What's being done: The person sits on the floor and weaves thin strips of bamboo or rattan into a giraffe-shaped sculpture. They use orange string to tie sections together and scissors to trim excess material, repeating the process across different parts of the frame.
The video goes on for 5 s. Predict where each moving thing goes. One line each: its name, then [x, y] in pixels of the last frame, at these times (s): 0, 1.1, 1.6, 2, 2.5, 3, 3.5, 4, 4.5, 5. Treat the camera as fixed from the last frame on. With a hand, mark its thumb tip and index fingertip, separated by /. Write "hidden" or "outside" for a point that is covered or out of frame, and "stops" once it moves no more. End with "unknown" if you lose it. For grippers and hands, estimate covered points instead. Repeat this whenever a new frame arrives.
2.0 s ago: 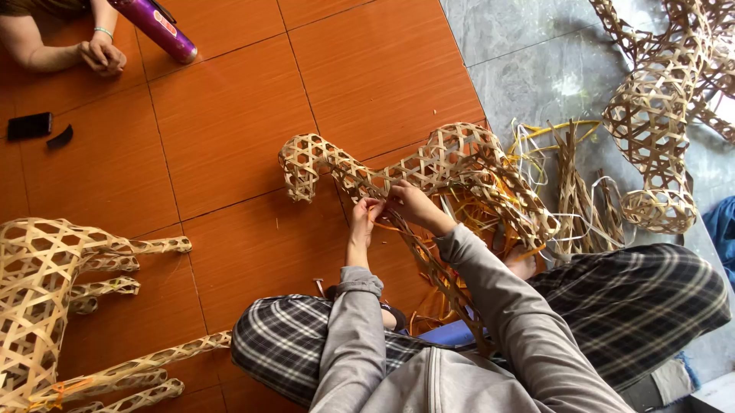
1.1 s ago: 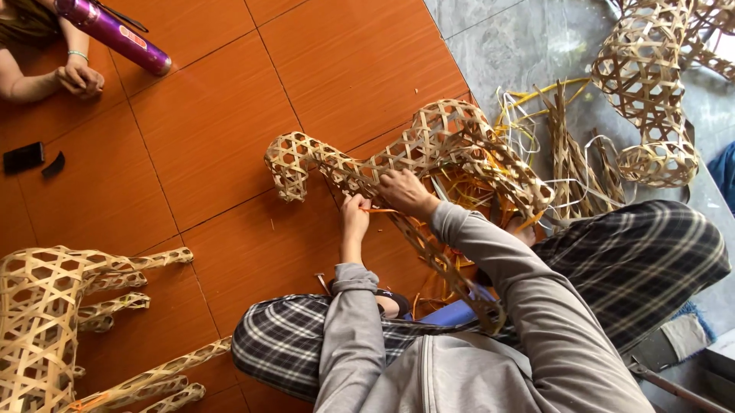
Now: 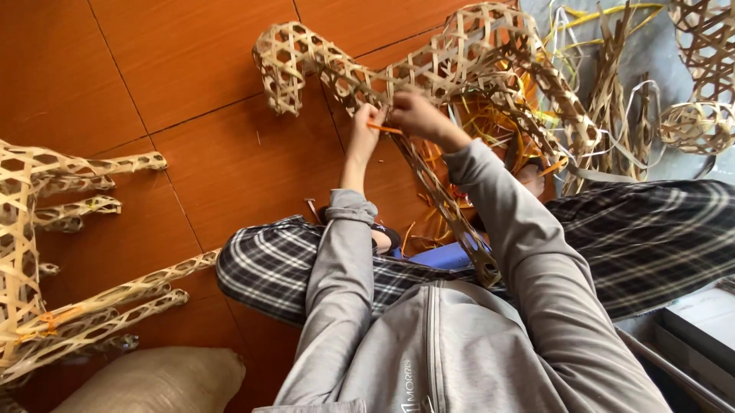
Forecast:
woven bamboo animal frame: [411, 78] [399, 74] [396, 76] [396, 73] [396, 70] [403, 84] [392, 86] [389, 84] [392, 89] [395, 76]
red-handled scissors: [454, 141] [454, 141] [454, 141] [456, 144] [458, 146] [459, 148] [479, 133] [470, 151] [416, 144] [415, 131]
orange string: [382, 127] [370, 103] [376, 115] [373, 112] [373, 120] [379, 117] [381, 105] [366, 106] [371, 110] [376, 104]
left hand: [383, 111]/[378, 118] [375, 104]/[373, 98] [370, 117]/[353, 93] [377, 117]/[371, 115] [379, 122]/[379, 125] [379, 113]/[380, 128] [385, 117]/[374, 114] [374, 105]/[372, 109] [374, 111]/[370, 114] [378, 107]/[372, 108]
right hand: [387, 113]/[386, 114] [379, 123]/[380, 113] [375, 115]/[380, 116] [376, 109]/[374, 115] [379, 89]/[369, 65] [452, 176]/[465, 173] [488, 145]/[502, 118] [486, 170]/[486, 158] [424, 162]/[426, 134] [410, 149]/[420, 124]

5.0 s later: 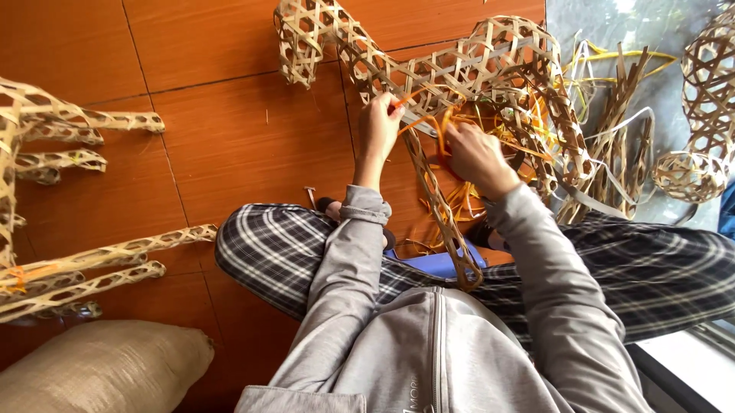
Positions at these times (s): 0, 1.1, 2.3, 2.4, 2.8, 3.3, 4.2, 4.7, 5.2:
woven bamboo animal frame: [434, 78] [430, 76] [420, 69] [413, 61] outside [389, 27] [389, 35] [392, 55] [378, 43]
red-handled scissors: [439, 138] [452, 175] stops
orange string: [402, 103] [465, 119] [456, 116] [456, 117] [431, 112] hidden hidden [364, 93] [366, 75]
left hand: [404, 106]/[397, 107] [464, 153]/[469, 155] [368, 60]/[359, 59] [358, 42]/[354, 45] [326, 2]/outside [342, 64]/[330, 49] [338, 64]/[321, 34] [333, 52]/[332, 38] [325, 46]/[327, 35]
right hand: [430, 155]/[445, 131] [477, 126]/[481, 117] [463, 136]/[458, 128] [459, 135]/[455, 128] [431, 127]/[429, 120] [362, 99]/[365, 42] [343, 103]/[351, 48] [353, 94]/[346, 48] [385, 81]/[395, 82]

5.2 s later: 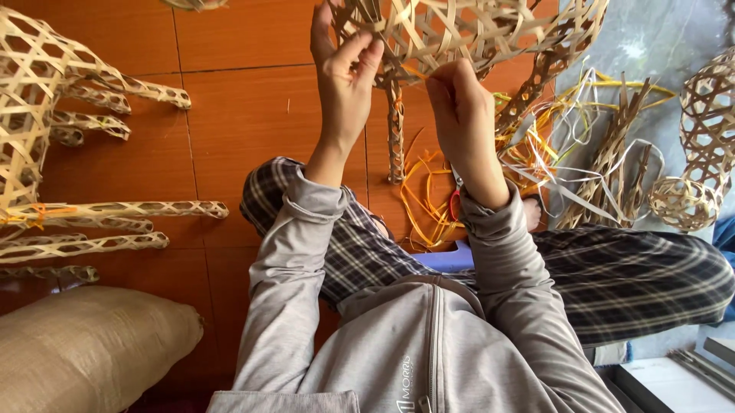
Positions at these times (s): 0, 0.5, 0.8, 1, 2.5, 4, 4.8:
woven bamboo animal frame: [448, 29] [460, 31] [464, 30] [464, 40] [474, 40] [480, 46] [470, 32]
orange string: [413, 72] [404, 56] hidden hidden [395, 84] [398, 138] [362, 165]
left hand: [378, 42]/[381, 32] [393, 63]/[391, 51] [387, 65]/[389, 47] [385, 72]/[390, 50] [403, 96]/[402, 79] [402, 86]/[396, 80] [419, 103]/[415, 98]
right hand: [431, 80]/[440, 83] [408, 64]/[403, 54] [397, 59]/[391, 51] [399, 65]/[391, 55] [403, 111]/[409, 55] [411, 104]/[417, 89] [442, 75]/[440, 78]

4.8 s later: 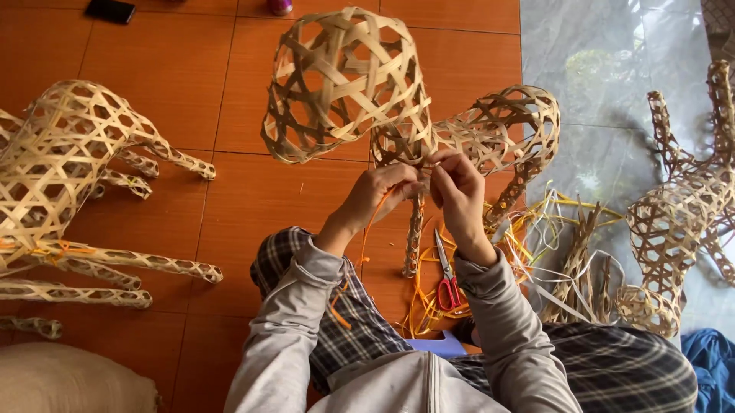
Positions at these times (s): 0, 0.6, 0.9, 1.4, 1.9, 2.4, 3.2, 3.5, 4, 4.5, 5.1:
woven bamboo animal frame: [462, 140] [457, 142] [457, 141] [471, 148] [473, 142] [467, 143] [469, 143] [465, 139] [467, 143] [475, 147] [472, 150]
orange string: [367, 229] [383, 223] [380, 219] [427, 185] [489, 245] [468, 138] [446, 132] [443, 135] [452, 141] [455, 140] [465, 141]
left hand: [420, 185]/[417, 181] [413, 182]/[418, 174] [411, 177]/[411, 168] [418, 172]/[418, 163] [417, 179]/[420, 171] [420, 175]/[422, 168] [415, 175]/[420, 149] [411, 170]/[408, 148] [411, 171]/[412, 150] [412, 170]/[411, 155] [411, 168]/[411, 161]
right hand: [439, 167]/[437, 169] [417, 175]/[423, 167] [422, 180]/[426, 176] [418, 189]/[421, 180] [460, 170]/[433, 182] [428, 177]/[426, 166] [418, 179]/[420, 166] [419, 182]/[420, 163] [419, 175]/[423, 171] [422, 171]/[422, 163] [422, 171]/[420, 163]

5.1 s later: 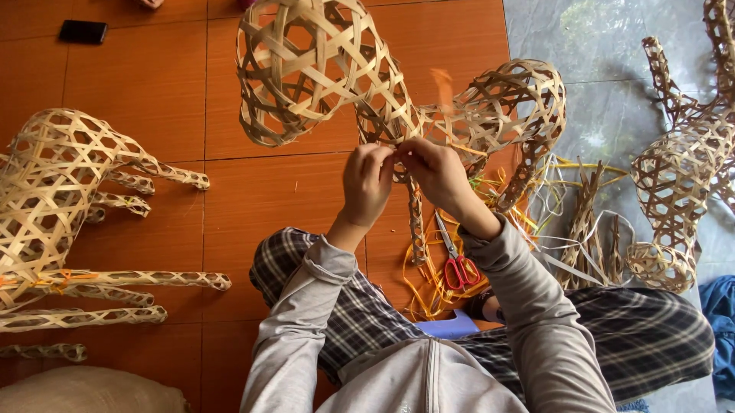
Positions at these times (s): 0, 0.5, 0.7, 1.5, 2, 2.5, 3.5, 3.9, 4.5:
woven bamboo animal frame: [450, 128] [454, 125] [455, 113] [440, 134] [425, 133] [423, 131] [425, 134] [432, 136] [442, 139]
red-handled scissors: [452, 255] [452, 255] [452, 255] [448, 247] [447, 245] [452, 249] [448, 239] [420, 219] [384, 174]
orange string: [442, 120] [396, 150] [395, 148] [369, 175] [346, 177] [346, 169] [345, 167] [348, 147] [349, 158]
left hand: [391, 155]/[389, 149] [386, 156]/[388, 146] [391, 160]/[390, 160] [371, 146]/[378, 147] [348, 132]/[355, 135] [341, 132]/[348, 128] [344, 135]/[351, 137] [348, 136]/[355, 139] [353, 138]/[362, 135]
right hand: [404, 158]/[400, 149] [402, 157]/[399, 149] [416, 140]/[416, 129] [381, 224]/[377, 196] [443, 257]/[451, 261] [457, 264]/[459, 265] [454, 256]/[446, 244] [422, 237]/[413, 229] [385, 181]/[381, 191]

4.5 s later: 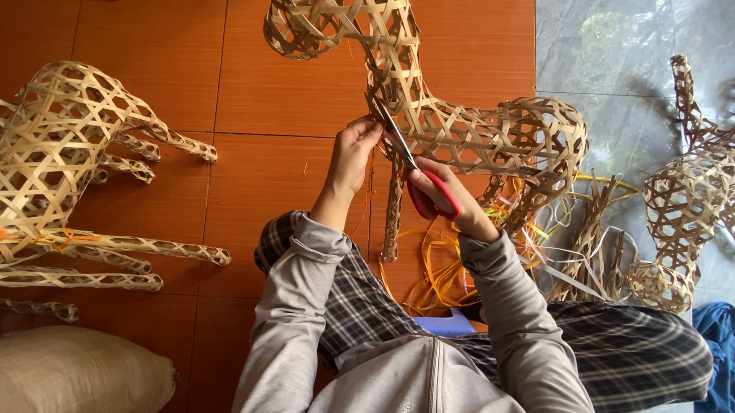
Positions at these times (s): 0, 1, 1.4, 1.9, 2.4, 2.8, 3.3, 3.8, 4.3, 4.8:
woven bamboo animal frame: [462, 138] [467, 135] [467, 133] [462, 130] [471, 123] [406, 134] [379, 129] stops
red-handled scissors: [411, 163] [394, 161] [378, 130] [381, 113] [391, 105] [462, 195] [455, 251] stops
orange string: [373, 143] [373, 160] [382, 183] [391, 207] [393, 188] [375, 174] [451, 185] hidden hidden hidden
narrow woven bamboo leg piece: hidden hidden hidden hidden hidden hidden [608, 230] [605, 230] [654, 169] [528, 219]
left hand: [379, 124]/[389, 122] [389, 126]/[397, 129] [381, 127]/[392, 140] [388, 130]/[398, 122] [400, 127]/[413, 136] [386, 127]/[389, 133] [447, 150]/[449, 156] [427, 135]/[424, 148] [441, 140]/[435, 113] [456, 177]/[461, 156]
right hand: [412, 170]/[404, 181] [406, 152]/[378, 175] [383, 122]/[372, 160] [380, 100]/[372, 142] [379, 100]/[387, 128] [459, 204]/[460, 208] [476, 257]/[476, 256] [581, 258]/[595, 262] [613, 211]/[636, 217] [524, 214]/[518, 194]

